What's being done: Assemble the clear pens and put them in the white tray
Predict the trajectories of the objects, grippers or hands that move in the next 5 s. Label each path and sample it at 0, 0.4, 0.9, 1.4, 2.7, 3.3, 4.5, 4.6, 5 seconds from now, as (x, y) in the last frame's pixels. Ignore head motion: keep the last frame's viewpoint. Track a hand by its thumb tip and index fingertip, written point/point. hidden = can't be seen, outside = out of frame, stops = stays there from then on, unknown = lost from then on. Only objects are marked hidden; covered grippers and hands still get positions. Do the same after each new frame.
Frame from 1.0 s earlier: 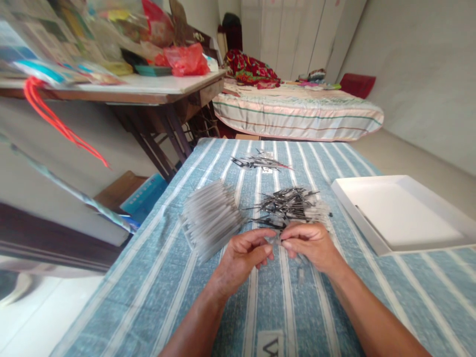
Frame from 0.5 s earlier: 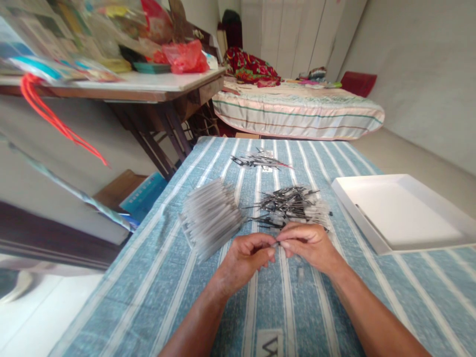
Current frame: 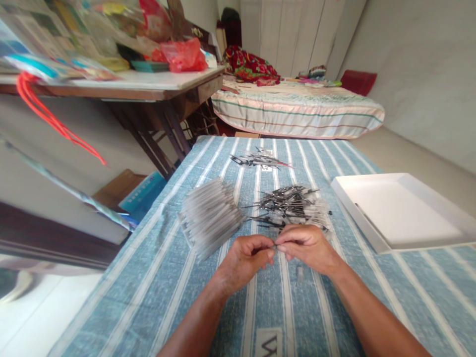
clear pen barrel: (271, 248) (271, 248) (272, 249) (272, 249) (274, 245) (268, 241) (246, 235) (247, 235) (242, 231)
left hand: (275, 254)/(278, 256) (275, 254)/(278, 255) (276, 256)/(277, 259) (277, 256)/(277, 258) (274, 252)/(278, 261) (266, 250)/(263, 254) (254, 228)/(250, 235) (253, 227)/(249, 234) (246, 223)/(245, 229)
right hand: (279, 249)/(276, 249) (282, 250)/(276, 247) (278, 249)/(282, 255) (277, 251)/(278, 252) (280, 237)/(288, 251) (281, 226)/(290, 243) (285, 235)/(284, 237) (284, 236)/(284, 236) (277, 243)/(280, 245)

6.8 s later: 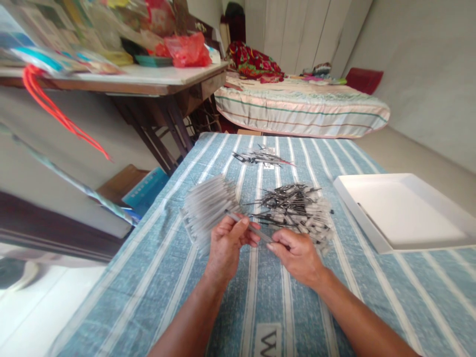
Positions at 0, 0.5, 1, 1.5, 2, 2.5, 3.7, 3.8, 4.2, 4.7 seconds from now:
clear pen barrel: (251, 227) (261, 225) (378, 203) (377, 218) stops
thin pen refill: hidden hidden hidden hidden hidden hidden hidden hidden (293, 217) (296, 234)
left hand: (250, 220)/(248, 221) (260, 222)/(260, 222) (269, 229)/(269, 229) (270, 232)/(270, 232) (273, 235)/(272, 238) (272, 236)/(271, 239) (265, 235)/(265, 239) (259, 232)/(261, 232) (239, 225)/(239, 225) (236, 231)/(237, 234)
right hand: (272, 246)/(276, 251) (274, 239)/(278, 249) (383, 214)/(383, 217) (383, 226)/(385, 233) (380, 224)/(385, 235) (380, 214)/(382, 221) (292, 219)/(291, 224) (292, 220)/(291, 225) (291, 222)/(287, 217) (294, 228)/(289, 221)

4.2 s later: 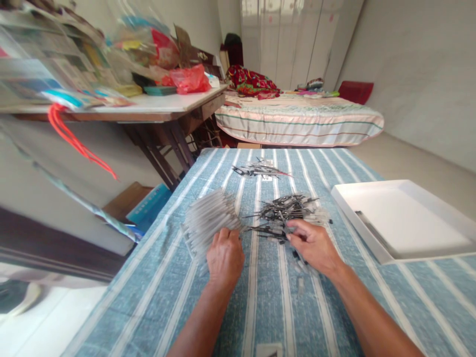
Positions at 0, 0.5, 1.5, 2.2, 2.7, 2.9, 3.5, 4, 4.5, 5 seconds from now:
clear pen barrel: hidden hidden (265, 247) (270, 248) (257, 239) (258, 239) (261, 241) (264, 243) (266, 244) (267, 247)
thin pen refill: (290, 229) (292, 247) (294, 233) (281, 244) hidden hidden hidden hidden hidden hidden
left hand: (238, 239)/(238, 239) (236, 245)/(237, 248) (266, 252)/(266, 253) (272, 255)/(276, 253) (261, 245)/(260, 234) (262, 248)/(264, 230) (267, 248)/(269, 235) (266, 248)/(271, 238) (270, 252)/(273, 238) (271, 251)/(273, 246)
right hand: (288, 235)/(284, 229) (289, 241)/(285, 234) (297, 231)/(296, 229) (280, 251)/(274, 242) (294, 243)/(292, 248) (293, 245)/(291, 248) (287, 245)/(284, 246) (278, 242)/(275, 243) (279, 238)/(278, 236) (276, 241)/(275, 240)

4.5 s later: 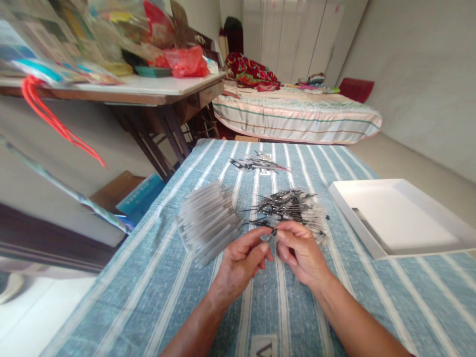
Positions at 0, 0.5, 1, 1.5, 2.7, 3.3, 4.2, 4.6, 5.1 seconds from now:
clear pen barrel: (264, 238) (265, 241) (268, 245) (271, 253) (270, 252) (270, 252) (272, 251) (252, 246) (243, 236)
small black pen tip: (274, 231) (271, 235) (273, 241) (276, 250) hidden hidden hidden hidden hidden
left hand: (268, 246)/(272, 232) (269, 246)/(271, 240) (272, 251)/(275, 250) (275, 258)/(278, 259) (275, 258)/(277, 261) (274, 257)/(273, 261) (272, 259)/(268, 266) (261, 238)/(257, 249) (251, 230)/(250, 231)
right hand: (278, 233)/(277, 230) (275, 235)/(273, 234) (277, 241)/(276, 240) (277, 249)/(282, 260) (275, 248)/(278, 257) (275, 249)/(278, 255) (277, 240)/(286, 255) (286, 234)/(285, 238) (275, 240)/(273, 242)

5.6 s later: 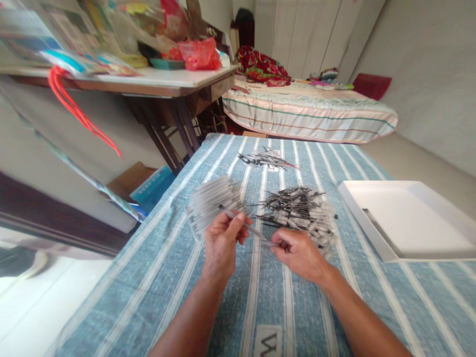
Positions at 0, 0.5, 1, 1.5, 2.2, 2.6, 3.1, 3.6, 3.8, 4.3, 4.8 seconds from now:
clear pen barrel: (246, 226) (247, 227) (248, 226) (250, 226) (248, 224) (324, 201) (382, 221) (384, 226) stops
left hand: (245, 216)/(245, 220) (244, 214)/(244, 219) (247, 216)/(247, 221) (247, 215)/(247, 219) (253, 217)/(252, 223) (267, 224)/(266, 219) (274, 233)/(273, 231) (275, 235)/(276, 236) (268, 232)/(266, 231) (239, 228)/(241, 233) (241, 234)/(240, 238)
right hand: (275, 248)/(276, 251) (273, 247)/(274, 248) (272, 246)/(273, 249) (272, 243)/(271, 243) (268, 241)/(269, 246) (331, 212)/(328, 219) (388, 229)/(392, 236) (390, 232)/(400, 244) (389, 223)/(394, 234) (307, 224)/(309, 235) (299, 231)/(302, 242)

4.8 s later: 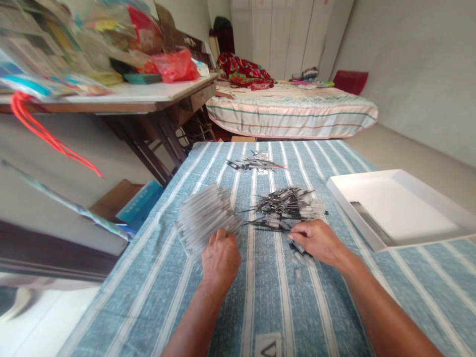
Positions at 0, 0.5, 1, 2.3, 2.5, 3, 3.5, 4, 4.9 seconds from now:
left hand: (234, 244)/(234, 248) (243, 247)/(245, 250) (248, 241)/(251, 237) (246, 238)/(246, 235) (248, 239)/(249, 237) (255, 246)/(257, 247) (259, 248)/(259, 247) (252, 242)/(251, 237) (262, 248)/(264, 233)
right hand: (291, 234)/(295, 245) (279, 234)/(280, 239) (286, 233)/(287, 238) (275, 224)/(273, 222) (276, 224)/(274, 222) (277, 227)/(275, 229) (268, 235)/(266, 237) (301, 269)/(300, 274) (301, 247)/(297, 250)

